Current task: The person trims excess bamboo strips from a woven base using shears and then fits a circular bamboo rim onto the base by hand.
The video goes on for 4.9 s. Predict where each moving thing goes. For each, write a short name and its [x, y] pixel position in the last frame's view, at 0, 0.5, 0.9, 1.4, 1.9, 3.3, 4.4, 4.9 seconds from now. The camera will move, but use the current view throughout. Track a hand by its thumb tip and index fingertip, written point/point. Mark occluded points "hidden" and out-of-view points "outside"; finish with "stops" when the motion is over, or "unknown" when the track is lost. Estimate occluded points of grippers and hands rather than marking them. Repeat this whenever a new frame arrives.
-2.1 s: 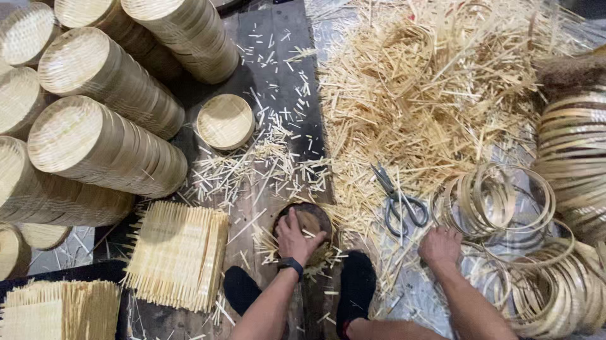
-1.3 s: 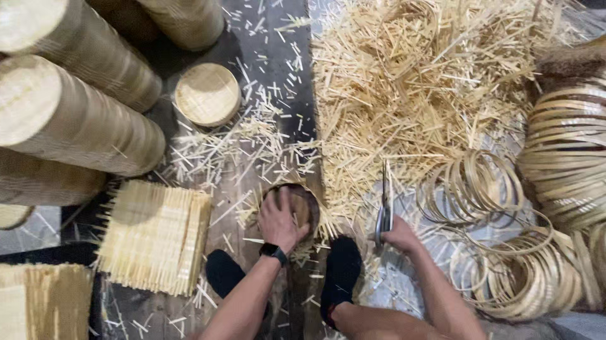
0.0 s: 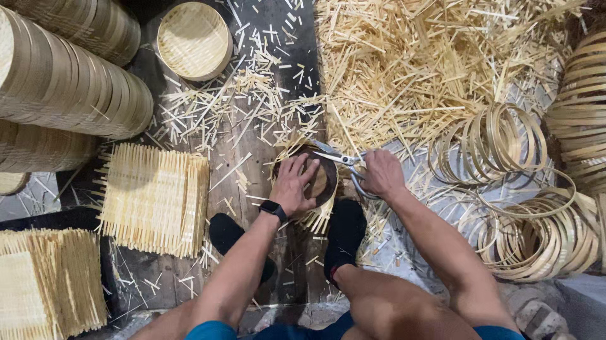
metal shears: [347, 161] [355, 162] [352, 163] [360, 162] [350, 166] [365, 174] [355, 170] [388, 141]
left hand: [313, 202]/[318, 160] [325, 197]/[321, 159] [317, 206]/[329, 172] [319, 194]/[321, 161] [320, 191]/[300, 157] [312, 206]/[323, 169] [317, 208]/[333, 181] [318, 211]/[336, 184]
right hand: [357, 175]/[373, 159] [364, 173]/[371, 161] [364, 171]/[374, 161] [363, 175]/[384, 166] [352, 178]/[365, 159] [372, 179]/[381, 167] [361, 181]/[377, 162] [397, 163]/[409, 152]

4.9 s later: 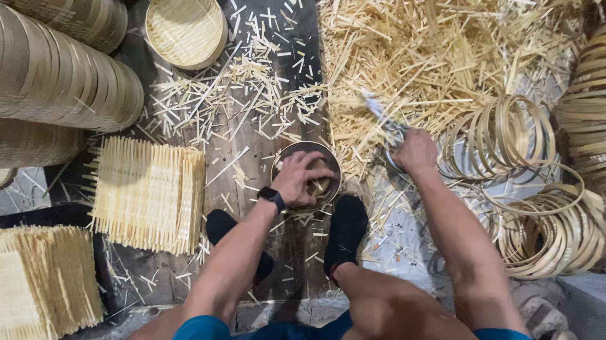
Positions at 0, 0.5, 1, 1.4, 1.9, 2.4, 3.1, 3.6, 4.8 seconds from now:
round dark wooden mold: [307, 174] [310, 178] [310, 179] [305, 179] [300, 170] [309, 173] [342, 167] [353, 173] [382, 187]
round woven bamboo tray: [307, 176] [311, 179] [310, 180] [305, 181] [300, 173] [305, 177] [288, 164] [261, 145] [170, 7]
left hand: [314, 201]/[333, 174] [310, 143]/[303, 143] [309, 144]/[305, 142] [275, 179]/[272, 175] [291, 196]/[292, 189] [291, 185]/[287, 173] [256, 142]/[268, 160] [287, 177]/[288, 161] [194, 53]/[198, 40]
right hand: [397, 151]/[409, 140] [336, 162]/[337, 163] [337, 161]/[337, 163] [336, 179]/[336, 178] [327, 183]/[330, 188] [331, 181]/[345, 157] [363, 171]/[347, 167] [375, 180]/[360, 171] [406, 198]/[402, 178]

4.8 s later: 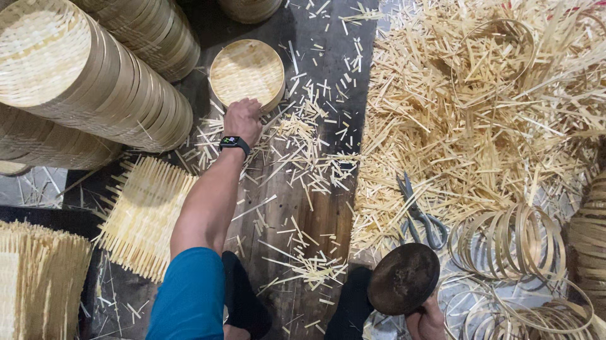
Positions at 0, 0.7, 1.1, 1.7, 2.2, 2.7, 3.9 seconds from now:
round dark wooden mold: [403, 279] [385, 262] [322, 234] [316, 238] hidden hidden hidden
round woven bamboo tray: [247, 76] [247, 93] stops
square woven bamboo mat: [150, 217] [150, 217] [163, 216] [137, 179] [295, 228] [319, 238] [312, 235]
square woven bamboo mat: hidden hidden hidden hidden [255, 173] [258, 169] [159, 228]
left hand: [253, 115]/[260, 104] [249, 127]/[241, 103] [204, 241]/[172, 217] [134, 227]/[132, 211] [286, 312]/[299, 303] [261, 210]/[242, 205] [279, 242]/[276, 230]
right hand: [425, 295]/[421, 271] [405, 271]/[390, 259] [343, 244]/[332, 244] [368, 256]/[368, 253] [359, 247]/[354, 240] [357, 258]/[354, 252] [345, 254]/[347, 244]

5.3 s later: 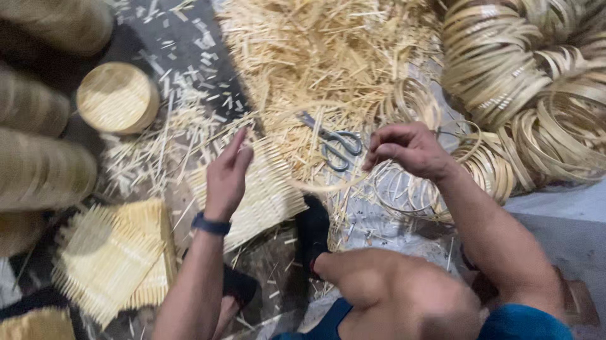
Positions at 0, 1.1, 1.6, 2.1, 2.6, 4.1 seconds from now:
thin bamboo rim ring: [311, 147] [209, 193] [220, 183] [238, 201] [237, 200] [244, 194]
left hand: [249, 151]/[246, 133] [139, 190]/[165, 190] [166, 176]/[170, 189] [205, 212]/[202, 210] [205, 209]/[201, 207] [224, 174]/[225, 169]
right hand: [380, 152]/[373, 149] [251, 130]/[237, 151] [253, 150]/[245, 164] [265, 179]/[264, 173] [266, 186]/[269, 180] [236, 235]/[224, 213]

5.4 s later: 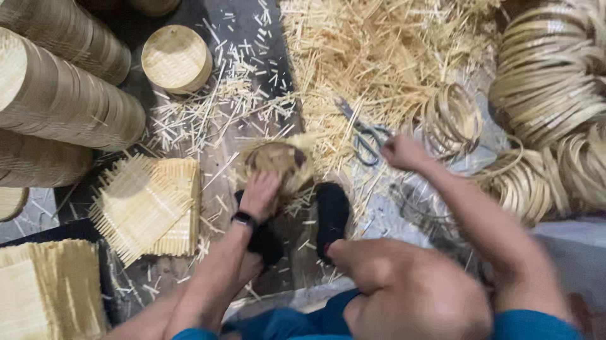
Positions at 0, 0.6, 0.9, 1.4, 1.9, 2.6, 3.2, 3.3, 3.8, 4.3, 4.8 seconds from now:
metal shears: [361, 131] [366, 159] [362, 150] [320, 159] [320, 155] [324, 155] [324, 155] [318, 156] [331, 165] [325, 157] [325, 161]
round dark wooden mold: [275, 165] [277, 170] [278, 161] [280, 167] [282, 169] [280, 170] [283, 172] [285, 172] [280, 174] [281, 171] [285, 175]
square woven bamboo mat: [275, 168] [275, 164] [276, 154] [279, 161] [280, 163] [279, 164] [282, 165] [284, 165] [279, 167] [279, 163] [284, 167]
thin bamboo rim ring: [275, 168] [277, 171] [278, 162] [281, 169] [282, 170] [280, 172] [284, 174] [285, 173] [280, 176] [281, 172] [286, 175]
left hand: [275, 195]/[281, 175] [297, 178]/[276, 148] [295, 178]/[286, 145] [303, 175]/[274, 150] [297, 183]/[280, 152] [290, 193]/[294, 156] [299, 182]/[268, 153] [302, 187]/[275, 152] [296, 192]/[286, 155] [304, 182]/[280, 150] [296, 200]/[300, 161]
right hand: [382, 151]/[387, 154] [363, 172]/[363, 170] [354, 164]/[363, 176] [329, 171]/[343, 155] [330, 163]/[342, 152] [333, 164]/[351, 151] [332, 168]/[347, 149] [329, 164]/[340, 153] [342, 165]/[344, 154] [337, 166]/[343, 154] [327, 167]/[339, 149]

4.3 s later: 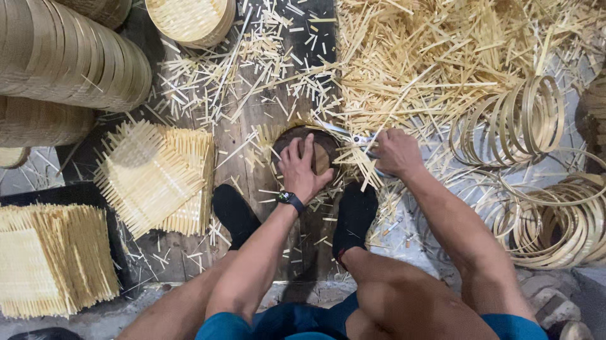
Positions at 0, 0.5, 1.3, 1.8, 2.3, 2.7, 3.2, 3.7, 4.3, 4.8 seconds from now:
metal shears: [361, 142] [360, 148] [359, 144] [352, 145] [353, 146] [347, 146] [348, 147] [426, 115] [422, 121] [422, 121]
round dark wooden mold: [307, 158] [312, 160] [311, 166] [305, 166] [305, 166] [304, 169] [303, 173] [314, 165] stops
square woven bamboo mat: [307, 159] [312, 161] [311, 167] [305, 167] [305, 167] [304, 170] [303, 174] [314, 166] stops
thin bamboo rim ring: [307, 159] [312, 161] [311, 167] [305, 167] [305, 167] [304, 170] [303, 174] [314, 166] stops
left hand: [332, 172]/[309, 132] [320, 191]/[331, 147] [317, 187]/[329, 152] [320, 189]/[327, 152] [309, 194]/[326, 162] [317, 194]/[329, 163] [305, 199]/[330, 176] [327, 161]/[303, 136] [316, 129]/[310, 127] [282, 145]/[278, 145]
right hand: [373, 154]/[384, 140] [362, 154]/[381, 134] [369, 157]/[381, 133] [360, 154]/[378, 139] [364, 152]/[376, 139] [358, 157]/[374, 137] [355, 157]/[373, 142] [420, 130]/[453, 121] [345, 157]/[351, 158] [412, 97]/[424, 87]

